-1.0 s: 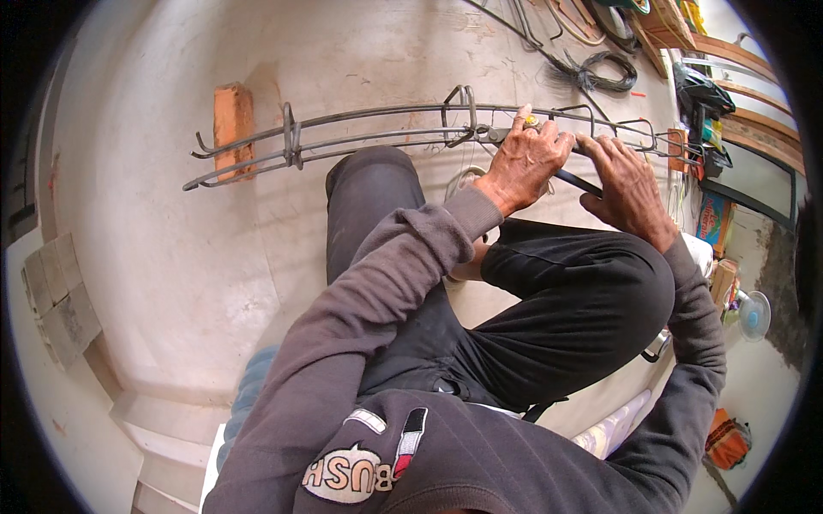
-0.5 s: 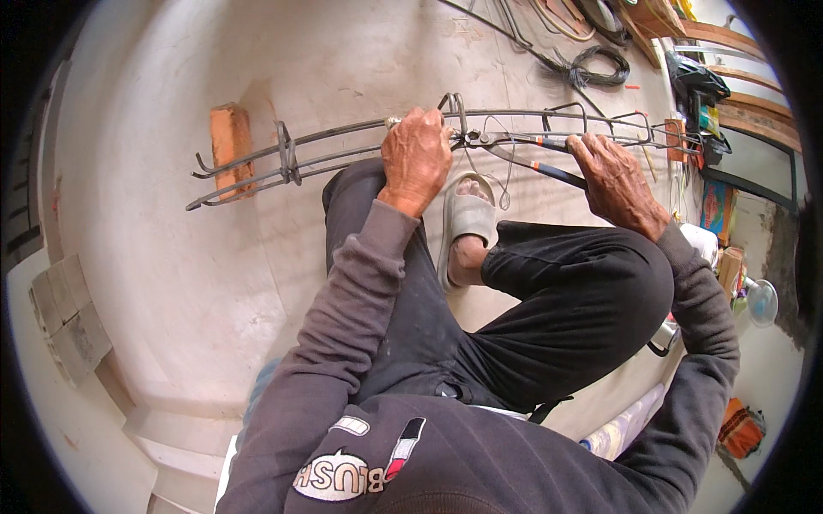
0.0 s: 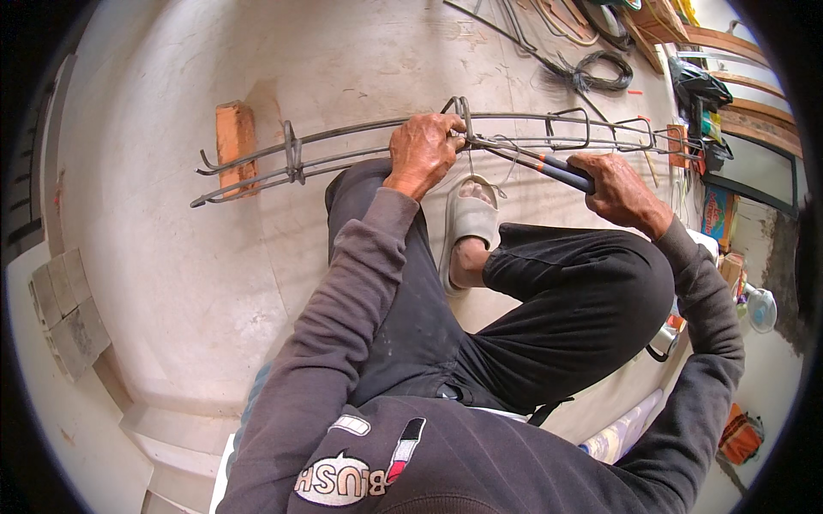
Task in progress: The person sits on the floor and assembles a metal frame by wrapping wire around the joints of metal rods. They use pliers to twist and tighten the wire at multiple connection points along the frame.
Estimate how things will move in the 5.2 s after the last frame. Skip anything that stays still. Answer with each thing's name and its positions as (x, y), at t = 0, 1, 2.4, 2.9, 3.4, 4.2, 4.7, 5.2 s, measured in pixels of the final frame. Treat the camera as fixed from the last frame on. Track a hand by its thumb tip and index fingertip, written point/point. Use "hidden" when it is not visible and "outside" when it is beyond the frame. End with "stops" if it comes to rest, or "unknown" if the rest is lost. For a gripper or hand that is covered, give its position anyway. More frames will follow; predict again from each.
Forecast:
pliers with dark blue handles: (530, 157) (539, 163) (543, 173) (537, 162) (532, 160) (526, 163) (525, 173) (523, 179)
thin tie wire: (478, 175) (485, 156) (535, 210) (539, 204) (546, 186) (547, 187) (542, 192) (535, 210)
left hand: (461, 141)/(459, 130) (520, 194)/(506, 190) (548, 168)/(568, 130) (534, 173)/(559, 127) (528, 165)/(545, 136) (531, 171)/(538, 156) (526, 183)/(534, 171) (512, 199)/(529, 175)
right hand: (595, 189)/(581, 175) (596, 207)/(574, 199) (587, 200)/(574, 202) (580, 181)/(580, 157) (581, 182)/(578, 160) (570, 185)/(570, 160) (566, 201)/(561, 185) (562, 227)/(546, 217)

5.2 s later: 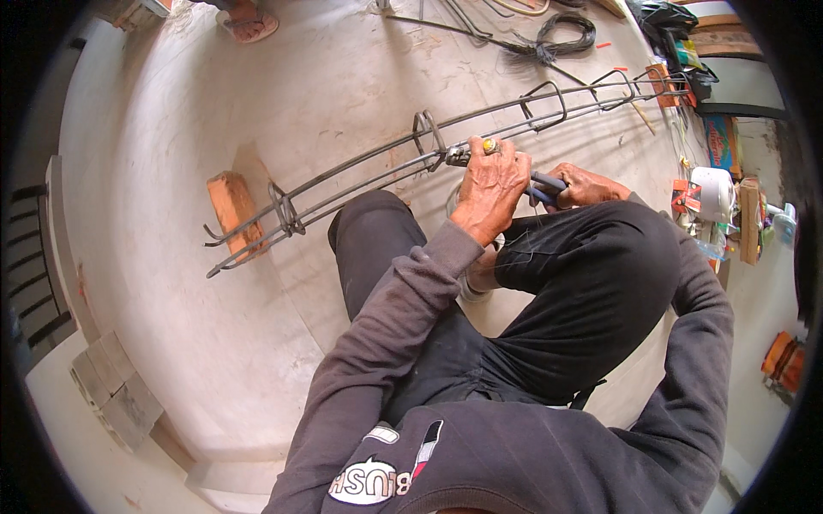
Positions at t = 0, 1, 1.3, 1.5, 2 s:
pliers with dark blue handles: (512, 172) (512, 170) (513, 165) (518, 162) (511, 135)
left hand: (506, 195)/(516, 167) (499, 179)/(513, 156) (510, 175)/(523, 148) (517, 165)/(525, 144) (517, 149)/(517, 112)
right hand: (562, 209)/(545, 204) (555, 205)/(545, 186) (562, 204)/(558, 197) (570, 197)/(564, 184) (568, 125)/(548, 103)

